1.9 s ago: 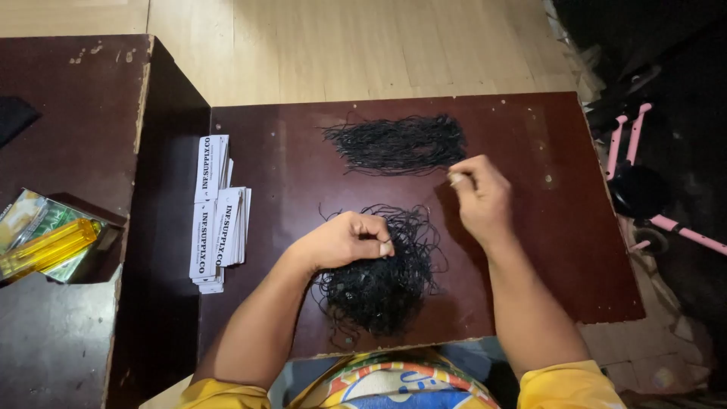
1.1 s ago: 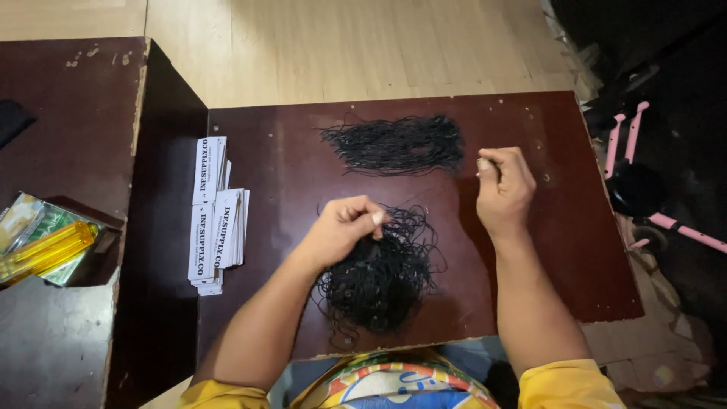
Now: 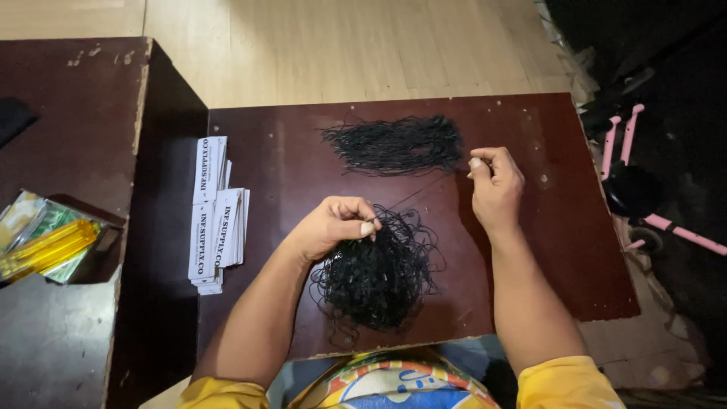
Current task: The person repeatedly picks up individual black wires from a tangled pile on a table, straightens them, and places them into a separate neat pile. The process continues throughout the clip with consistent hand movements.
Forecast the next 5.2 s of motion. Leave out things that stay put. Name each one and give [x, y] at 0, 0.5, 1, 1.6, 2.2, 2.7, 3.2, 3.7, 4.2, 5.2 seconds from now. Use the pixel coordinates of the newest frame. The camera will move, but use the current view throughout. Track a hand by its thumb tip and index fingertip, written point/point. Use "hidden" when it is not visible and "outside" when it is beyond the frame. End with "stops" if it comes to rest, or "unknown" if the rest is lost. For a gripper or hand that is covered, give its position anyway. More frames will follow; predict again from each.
thin black wire: [420, 192] [396, 205] [396, 211] [395, 211] [394, 209] [394, 209] [395, 209] [393, 203] [391, 197] [394, 214]
left hand: [375, 229]/[377, 225] [374, 222]/[372, 221] [373, 232]/[376, 227] [364, 230]/[367, 230] [345, 209]/[374, 220] [347, 214]/[375, 225] [348, 217]/[379, 220] [352, 219]/[382, 210] [353, 219]/[381, 200] [353, 228]/[375, 220]
right hand: [478, 160]/[474, 155] [439, 200]/[434, 200] stops

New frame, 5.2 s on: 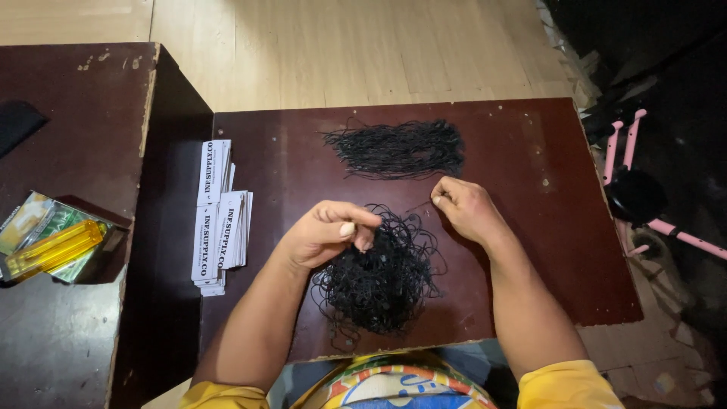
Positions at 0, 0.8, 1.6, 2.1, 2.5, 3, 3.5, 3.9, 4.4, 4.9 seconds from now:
thin black wire: [395, 216] [412, 196] [399, 191] [401, 190] [399, 179] [398, 176] hidden hidden hidden hidden
left hand: [354, 229]/[376, 222] [373, 209]/[379, 206] [342, 194]/[336, 188] [350, 198]/[351, 192] [349, 197]/[349, 182] [356, 200]/[347, 173] [363, 198]/[368, 180] [387, 225]/[390, 212] [402, 231]/[401, 213] [393, 225]/[389, 222]
right hand: [437, 199]/[438, 201] [460, 175]/[459, 174] [464, 185]/[460, 181] [459, 197]/[452, 195] [456, 197]/[448, 183] [455, 196]/[449, 176] [410, 217]/[410, 216] [416, 212]/[422, 212] [401, 223]/[398, 218] [408, 212]/[406, 214]

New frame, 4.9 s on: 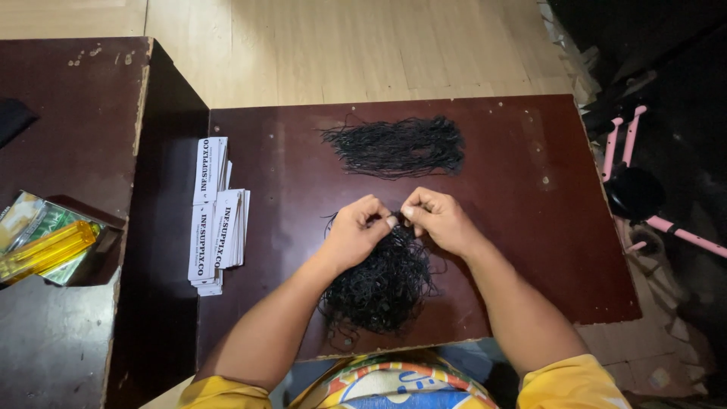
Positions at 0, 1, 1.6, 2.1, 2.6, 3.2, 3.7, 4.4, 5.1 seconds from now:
thin black wire: [399, 220] [414, 191] [400, 192] [402, 192] [399, 180] [397, 179] [397, 180] hidden hidden
left hand: [393, 223]/[389, 221] [372, 202]/[372, 205] [349, 194]/[341, 191] [349, 207]/[353, 197] [344, 198]/[350, 182] [345, 197]/[346, 172] [348, 195]/[352, 176] [374, 218]/[375, 212] [376, 210]/[380, 206]
right hand: [408, 210]/[406, 213] [460, 172]/[461, 176] [454, 182]/[456, 178] [454, 190]/[448, 185] [456, 191]/[449, 180] [452, 189]/[446, 175] [431, 196]/[423, 190] [392, 226]/[392, 227] [398, 219]/[397, 226]

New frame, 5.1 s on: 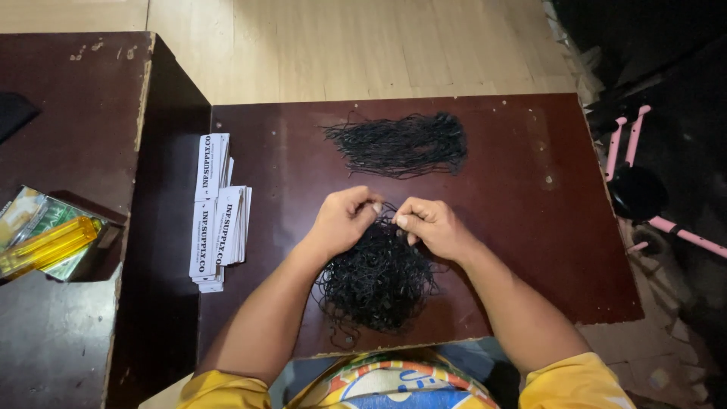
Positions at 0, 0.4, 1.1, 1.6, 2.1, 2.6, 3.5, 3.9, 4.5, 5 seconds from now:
thin black wire: [387, 216] [395, 221] [397, 222] [414, 205] [411, 190] [422, 196] [403, 189] [406, 188] [406, 178] [404, 174]
left hand: [377, 208]/[382, 204] [394, 227]/[387, 217] [399, 218]/[397, 220] [392, 223]/[397, 225] [360, 193]/[362, 194] [380, 218]/[381, 218] [344, 191]/[339, 188] [350, 200]/[356, 191] [353, 199]/[359, 184] [350, 193]/[354, 175]
right hand: [400, 217]/[398, 223] [398, 213]/[396, 215] [397, 222]/[399, 214] [446, 181]/[456, 182] [468, 167]/[477, 157] [467, 167]/[465, 168] [470, 183]/[466, 177] [470, 191]/[458, 189] [465, 191]/[455, 177] [464, 190]/[453, 170]

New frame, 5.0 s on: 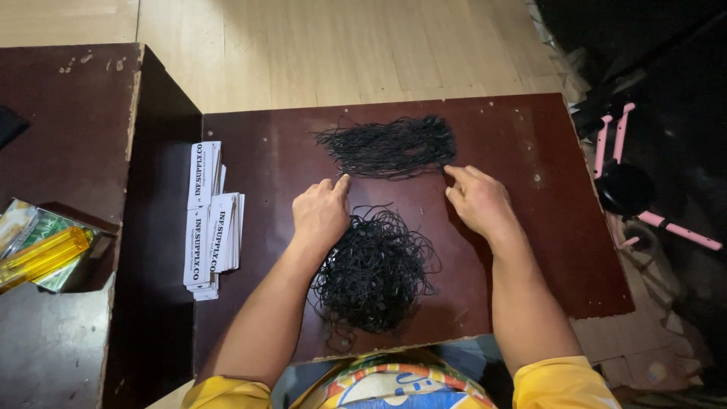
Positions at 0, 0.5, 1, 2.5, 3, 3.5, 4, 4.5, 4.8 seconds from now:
thin black wire: hidden hidden hidden hidden hidden [383, 213] [403, 216] [399, 196] [397, 213]
right hand: [455, 191]/[444, 171] [430, 197]/[421, 182] [429, 193]/[422, 182] [428, 187]/[422, 180] [395, 227]/[387, 223] [389, 216]/[389, 221] [416, 208]/[413, 202] [427, 200]/[418, 192] [412, 218]/[405, 218]

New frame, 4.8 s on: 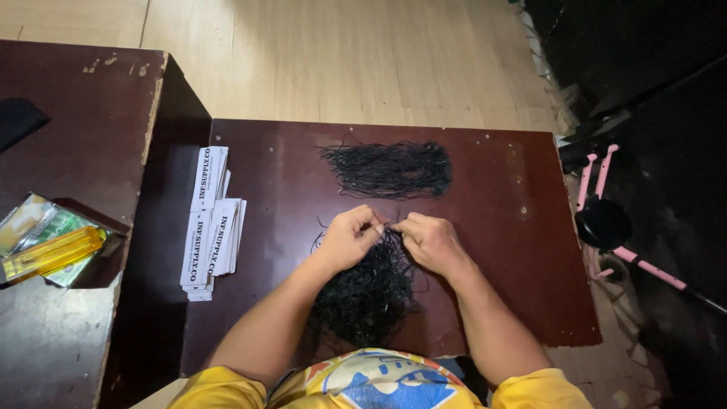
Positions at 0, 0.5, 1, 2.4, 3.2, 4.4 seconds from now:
thin black wire: [389, 226] [388, 223] [388, 206] [392, 199] hidden hidden
left hand: [383, 229]/[378, 232] [365, 213]/[364, 219] [343, 206]/[334, 204] [349, 214]/[352, 204] [371, 222]/[377, 208] [343, 208]/[338, 208]
right hand: [403, 232]/[395, 231] [426, 230]/[414, 226] [440, 209]/[435, 204] [447, 213]/[432, 201] [394, 241]/[400, 240] [441, 217]/[440, 210]

